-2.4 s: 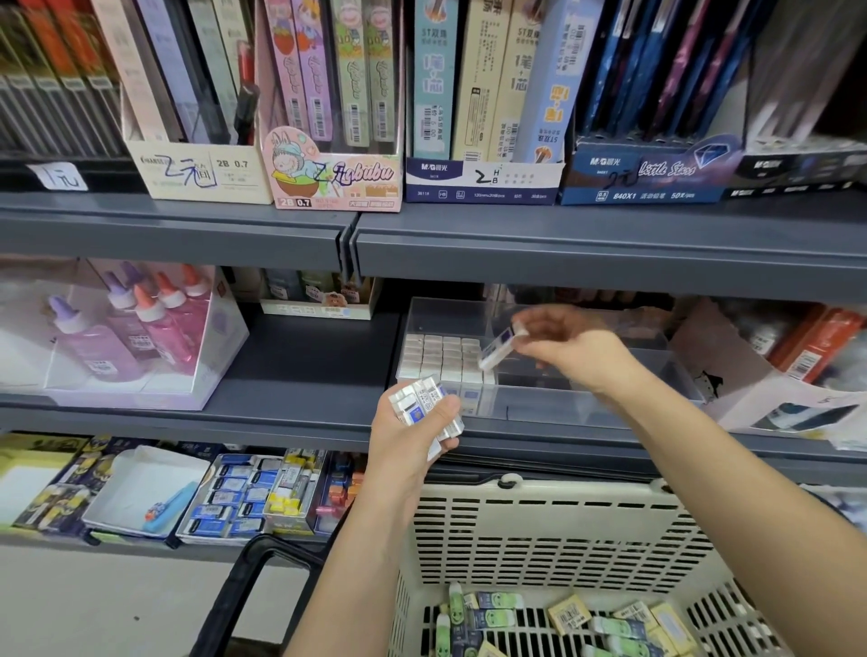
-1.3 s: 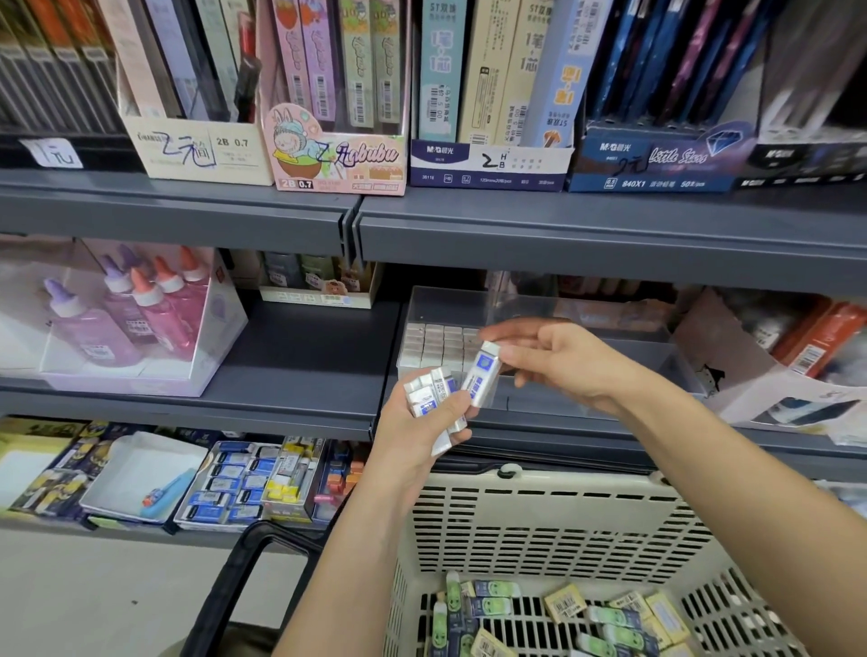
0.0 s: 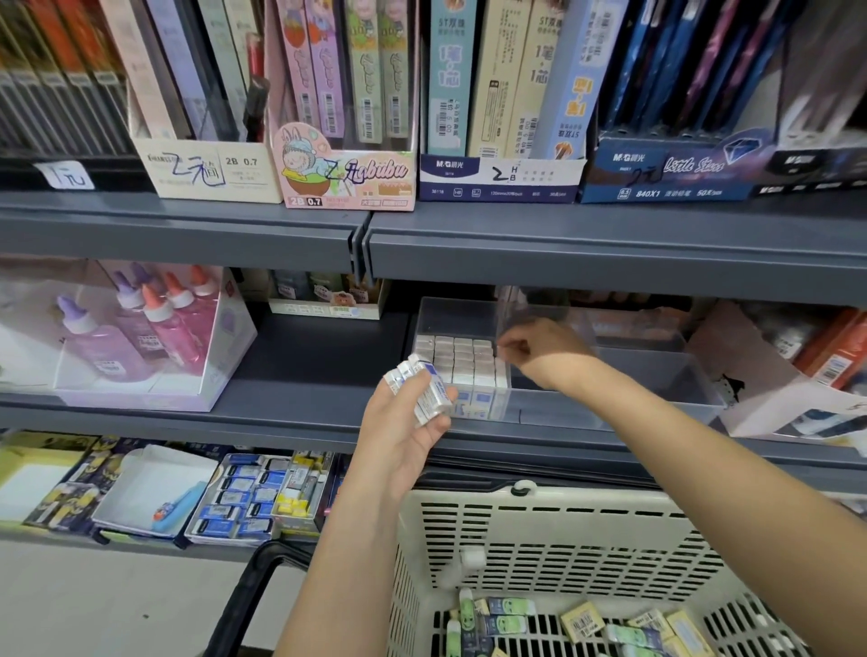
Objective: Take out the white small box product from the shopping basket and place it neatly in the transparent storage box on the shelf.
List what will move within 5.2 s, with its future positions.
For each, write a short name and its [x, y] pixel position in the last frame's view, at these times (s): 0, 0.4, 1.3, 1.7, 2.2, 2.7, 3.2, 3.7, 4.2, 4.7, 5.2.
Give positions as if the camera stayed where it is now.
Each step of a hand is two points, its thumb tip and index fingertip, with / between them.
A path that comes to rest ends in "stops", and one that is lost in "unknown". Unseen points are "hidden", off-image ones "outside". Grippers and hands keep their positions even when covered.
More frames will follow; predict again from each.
white eraser box with blue label: [433, 389] [461, 397] [431, 321] [424, 343] stops
white eraser box with blue label: hidden [437, 406] [397, 386] [402, 382] [431, 335] stops
bunch of white eraser boxes: [416, 386] [433, 400] [368, 381] [368, 382] [372, 375] [389, 381] [403, 385] [437, 309] [428, 328] stops
left hand: [431, 375]/[434, 370] [457, 390]/[458, 378] [386, 374]/[390, 365] [387, 368]/[397, 366] [391, 370]/[398, 367] [393, 374]/[398, 360] [401, 382]/[412, 353] [415, 385]/[403, 357] [422, 389]/[410, 362] [448, 491]/[447, 455] [454, 587]/[471, 566]
right hand: [502, 344]/[495, 341] [460, 367]/[452, 363] [427, 310]/[429, 315] [419, 315]/[415, 324] [441, 303]/[438, 310] [431, 317]/[428, 322] [387, 345]/[406, 358] [445, 298]/[442, 299] [432, 313]/[423, 313] [520, 458]/[513, 465] outside

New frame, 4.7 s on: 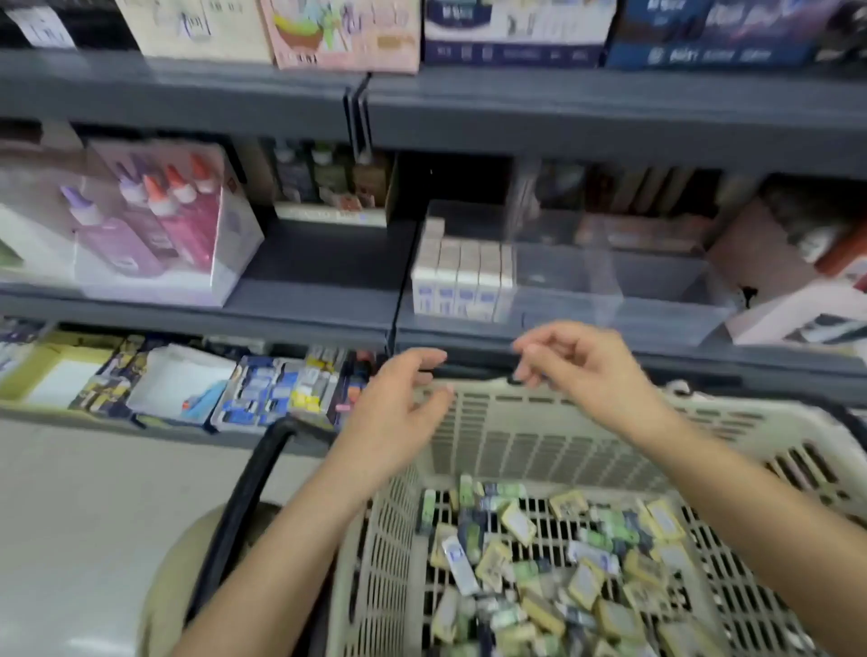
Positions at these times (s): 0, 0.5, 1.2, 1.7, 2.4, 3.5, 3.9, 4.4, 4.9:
bunch of white eraser boxes: [459, 564] [451, 565] [549, 511] [534, 520] [580, 579] [555, 548] [532, 533] [551, 553] [540, 567]
white eraser box with blue label: [592, 557] [592, 557] [592, 557] [590, 563] [569, 590] hidden hidden hidden hidden
white eraser box with blue label: hidden hidden outside outside outside [582, 547] hidden hidden hidden
left hand: [448, 381]/[448, 351] [450, 462]/[465, 442] [545, 485]/[557, 494] [531, 494]/[547, 506] [599, 562]/[594, 574] [577, 534]/[569, 522] [551, 519]/[536, 503] [571, 546]/[558, 526] [561, 573]/[552, 549]
right hand: [519, 353]/[512, 356] [447, 586]/[469, 572] [591, 541]/[596, 541] [606, 576]/[606, 557] [590, 567]/[590, 544] [576, 557]/[577, 550] outside/[564, 619] outside/[642, 656] outside/[604, 645]

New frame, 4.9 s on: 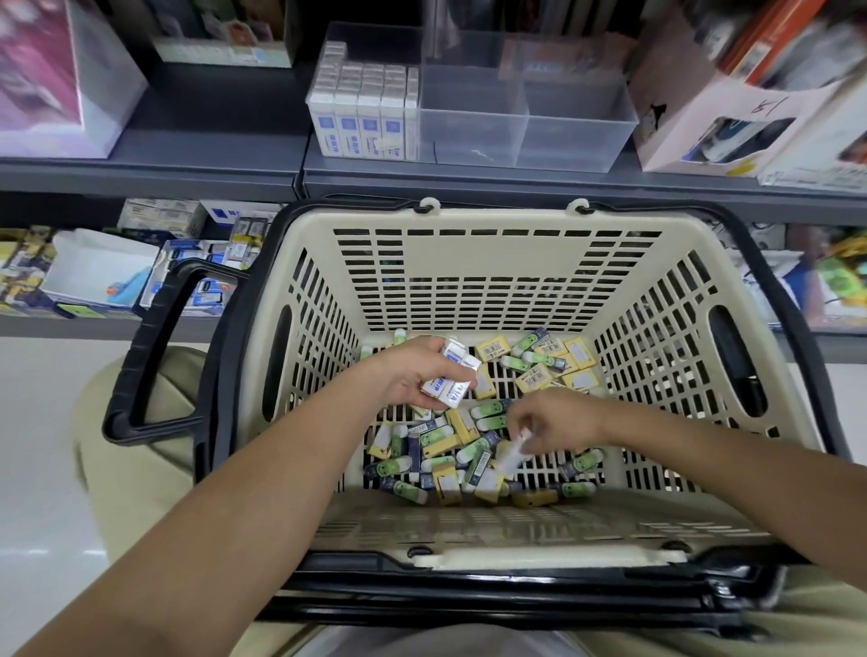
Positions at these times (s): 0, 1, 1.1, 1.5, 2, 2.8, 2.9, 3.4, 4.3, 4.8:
bunch of white eraser boxes: [451, 374] [411, 299] [414, 299] [389, 276] [374, 263] [370, 179] [370, 158] [295, 110] [312, 113] [287, 112]
white eraser box with blue label: [513, 454] [412, 291] [415, 291] [392, 267] [375, 244] hidden hidden hidden hidden hidden
white eraser box with blue label: hidden [428, 406] [428, 406] [428, 406] [422, 417] [413, 176] [413, 152] [376, 56] [319, 24] [318, 18]
white eraser box with blue label: hidden hidden hidden hidden hidden hidden hidden [316, 110] [339, 111] [350, 49]
left hand: [474, 383]/[469, 368] [443, 296]/[427, 292] [445, 295]/[429, 289] [423, 274]/[407, 267] [408, 258]/[400, 251] [412, 148]/[427, 159] [413, 133]/[419, 134] [307, 98]/[303, 92] [325, 112]/[320, 92] [313, 98]/[310, 87]
right hand: [516, 444]/[510, 435] [500, 417]/[485, 391] [520, 392]/[508, 360] [476, 427]/[468, 404] [434, 402]/[426, 391] [420, 133]/[412, 124] [416, 111]/[406, 106] [393, 32]/[386, 21] [309, 3]/[321, 38] outside/[344, 13]

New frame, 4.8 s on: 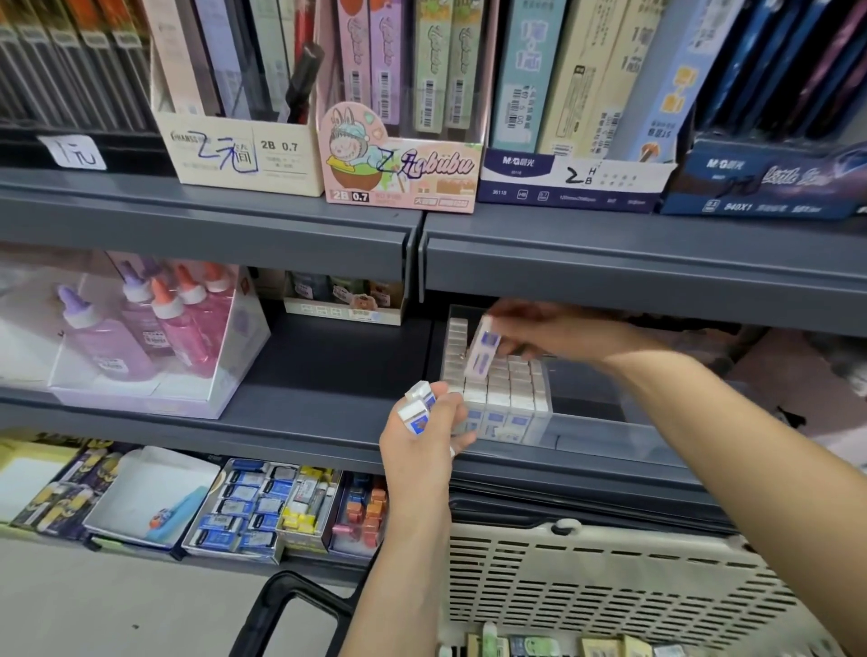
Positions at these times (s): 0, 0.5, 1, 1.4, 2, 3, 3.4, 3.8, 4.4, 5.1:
bunch of white eraser boxes: [419, 409] [419, 412] [427, 412] [423, 415] [406, 416] [429, 419] [451, 418] [490, 319] [475, 347] [480, 355]
white eraser box with blue label: [482, 348] [462, 314] [458, 319] [458, 319] [458, 319] hidden hidden hidden hidden hidden
white eraser box with blue label: hidden hidden [445, 394] [471, 394] [487, 307] [457, 316] stops
left hand: [447, 398]/[445, 387] [451, 406]/[447, 389] [459, 399]/[452, 392] [460, 395]/[463, 388] [443, 402]/[441, 391] [417, 405]/[430, 390] [439, 400]/[452, 388] [452, 411]/[439, 386] [461, 417]/[443, 386] [597, 614]/[614, 615]
right hand: [490, 316]/[482, 322] [468, 290]/[472, 311] [469, 313]/[461, 320] [466, 349]/[473, 372] [504, 296]/[500, 303] [464, 309]/[461, 318] [437, 377]/[439, 385] [494, 298]/[490, 309] [481, 337]/[468, 334] outside

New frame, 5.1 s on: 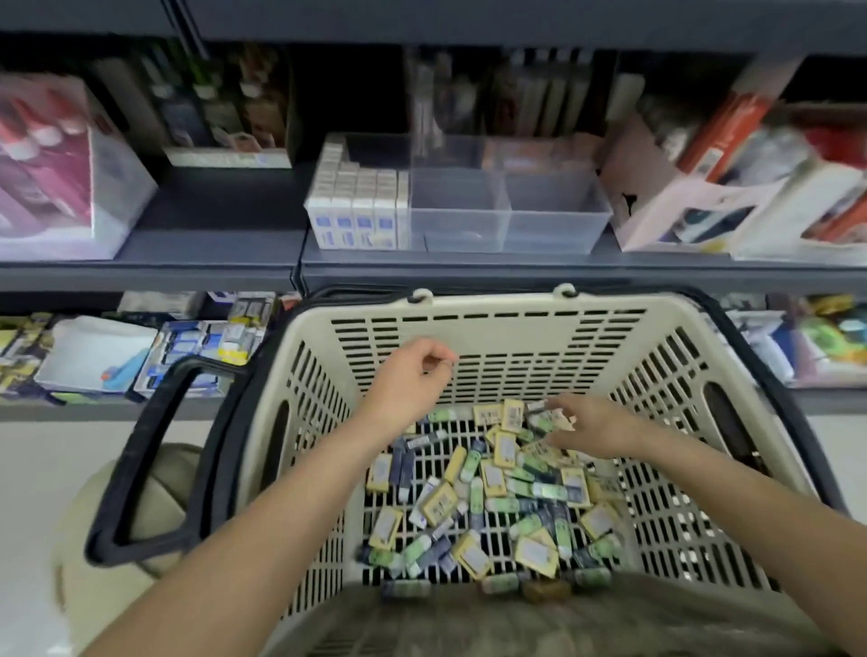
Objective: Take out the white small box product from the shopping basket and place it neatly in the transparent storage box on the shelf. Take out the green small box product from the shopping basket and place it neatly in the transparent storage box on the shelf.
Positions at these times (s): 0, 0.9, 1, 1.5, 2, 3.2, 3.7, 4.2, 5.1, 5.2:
white eraser box with blue label: [425, 499] [425, 499] [425, 499] [425, 499] [425, 499] [390, 242] [349, 147] [351, 165] stops
left hand: [449, 360]/[461, 357] [440, 480]/[441, 466] [435, 470]/[435, 456] [379, 445]/[387, 430] [375, 447]/[381, 436] [360, 236]/[359, 212] [350, 215]/[325, 209] [350, 217]/[329, 209] [458, 398]/[462, 402] [456, 420]/[462, 429]
right hand: [542, 436]/[541, 403] [560, 473]/[528, 455] [569, 465]/[543, 442] [484, 509]/[456, 478] [447, 498]/[456, 489] [411, 238]/[408, 230] [355, 136]/[355, 143] [352, 162]/[354, 163] [515, 466]/[545, 469] [514, 507]/[550, 489]

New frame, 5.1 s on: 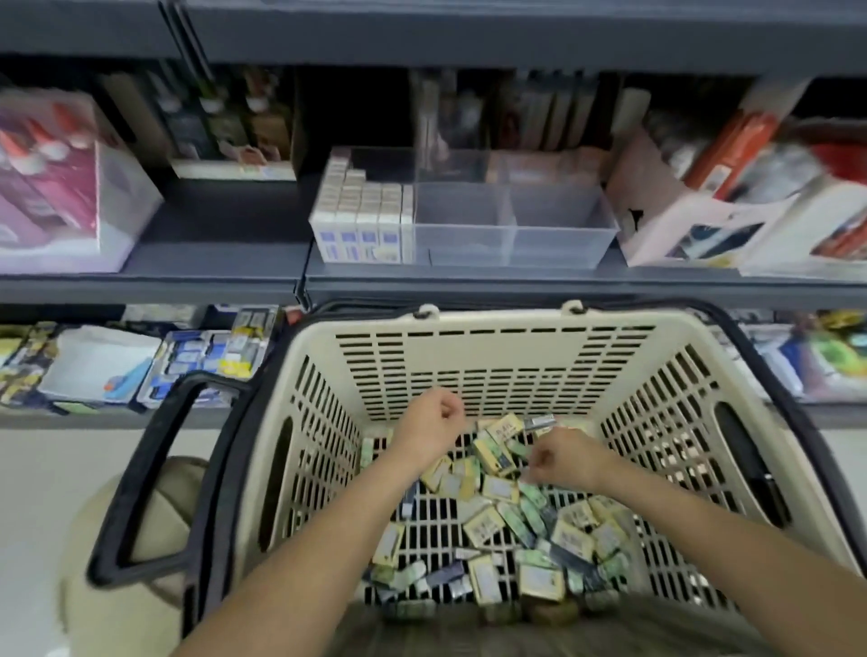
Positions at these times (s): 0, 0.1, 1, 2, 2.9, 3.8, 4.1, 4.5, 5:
bunch of green and navy eraser boxes: hidden hidden hidden [456, 471] [419, 311] [380, 255] [381, 259] stops
green and navy eraser box: hidden hidden hidden [528, 446] [486, 305] [424, 236] stops
green and navy eraser box: hidden hidden hidden hidden hidden [391, 242] [392, 236] [426, 195] [426, 231]
left hand: [462, 413]/[466, 417] [460, 435]/[465, 443] [497, 494]/[483, 517] [483, 443]/[479, 448] [448, 290]/[436, 287] [398, 229]/[385, 230] [412, 235]/[400, 227] [400, 247]/[390, 237] [392, 256]/[389, 240]
right hand: [519, 482]/[550, 486] [518, 524]/[555, 506] [508, 533]/[525, 491] [516, 468]/[527, 453] [493, 294]/[495, 286] [428, 201]/[421, 207] [381, 213]/[376, 208] [420, 172]/[428, 161] [423, 208]/[419, 213]

